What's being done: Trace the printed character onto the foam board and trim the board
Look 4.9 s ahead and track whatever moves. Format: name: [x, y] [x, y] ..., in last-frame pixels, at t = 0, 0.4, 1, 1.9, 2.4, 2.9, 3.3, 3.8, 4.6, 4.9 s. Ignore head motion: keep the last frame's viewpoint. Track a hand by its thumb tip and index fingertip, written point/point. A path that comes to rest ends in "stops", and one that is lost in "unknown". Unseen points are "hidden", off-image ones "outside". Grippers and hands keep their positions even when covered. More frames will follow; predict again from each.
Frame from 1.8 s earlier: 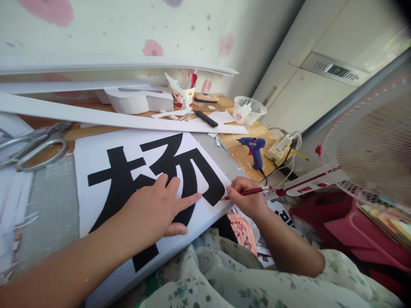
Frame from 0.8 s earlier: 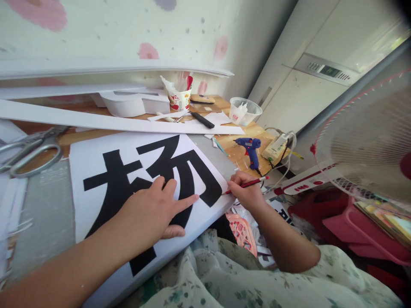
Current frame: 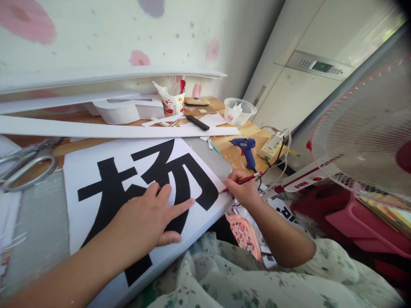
red pen: [242, 181] [241, 180] [233, 172] [232, 171] [229, 167] [225, 163] [222, 161] [218, 158] [211, 152] [209, 151]
left hand: [173, 233]/[192, 201] [175, 232]/[193, 200] [193, 207]/[197, 199] [207, 221]/[216, 197] [207, 221]/[216, 197] [206, 221]/[217, 197] [207, 222]/[216, 197] stops
right hand: [225, 180]/[235, 187] [225, 179]/[235, 186] [221, 178]/[229, 181] [220, 173]/[228, 177] [217, 170]/[225, 175] [214, 167]/[222, 171] [212, 164]/[219, 168] [209, 161]/[215, 164] [204, 157]/[209, 158] [202, 156]/[207, 157]

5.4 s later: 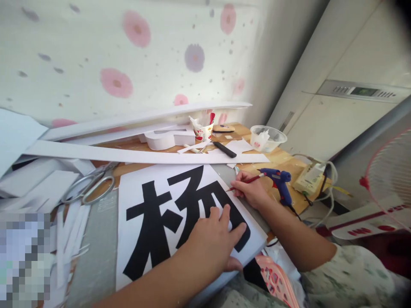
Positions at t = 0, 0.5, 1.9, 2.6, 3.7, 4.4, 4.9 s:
red pen: [246, 181] [247, 182] [228, 175] [223, 174] [240, 178] [237, 176] [235, 172]
right hand: [232, 182]/[239, 184] [234, 186]/[241, 189] [224, 181]/[227, 182] [218, 177]/[224, 179] [231, 184]/[237, 185] [230, 180]/[234, 183] [227, 177]/[232, 180]

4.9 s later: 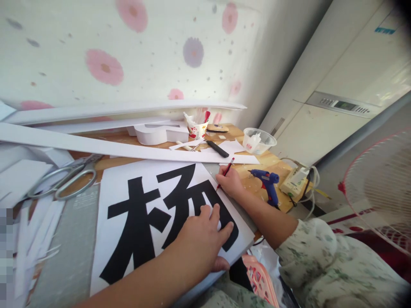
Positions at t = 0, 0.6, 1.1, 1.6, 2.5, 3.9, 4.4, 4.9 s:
red pen: [226, 172] [223, 169] [220, 168] [214, 164] [215, 163] [204, 177] [203, 177] [208, 176]
left hand: [230, 270]/[232, 224] [231, 271]/[232, 223] [230, 271]/[232, 224] [231, 272]/[232, 224] [232, 273]/[233, 224] [212, 233]/[200, 208] [209, 237]/[197, 204] [210, 236]/[197, 204]
right hand: [218, 177]/[223, 179] [215, 173]/[219, 176] [214, 173]/[217, 174] [211, 171]/[213, 171] [210, 166]/[213, 168] [191, 178]/[199, 182] [190, 179]/[197, 184] [197, 177]/[203, 181]

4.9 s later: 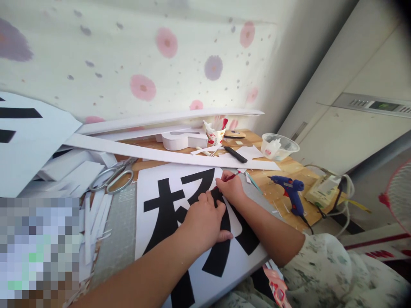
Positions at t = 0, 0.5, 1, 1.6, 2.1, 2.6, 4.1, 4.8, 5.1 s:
red pen: [228, 179] [235, 176] [240, 174] [242, 173] [220, 173] stops
right hand: [218, 180]/[223, 184] [226, 177]/[231, 181] [232, 175]/[236, 178] [233, 174]/[238, 175] [209, 178]/[217, 178] stops

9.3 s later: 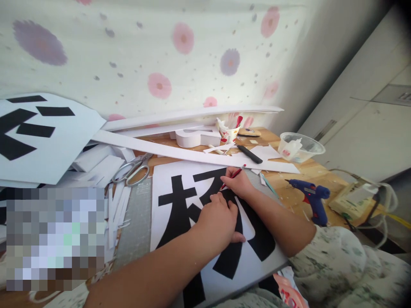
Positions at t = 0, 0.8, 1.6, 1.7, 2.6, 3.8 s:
red pen: [233, 176] [235, 174] [237, 171] [237, 170] [239, 169] [240, 164]
right hand: [221, 177]/[230, 181] [225, 175]/[231, 178] [227, 173]/[233, 176] [228, 172]/[232, 175] [230, 169]/[234, 172] [230, 164]/[234, 167]

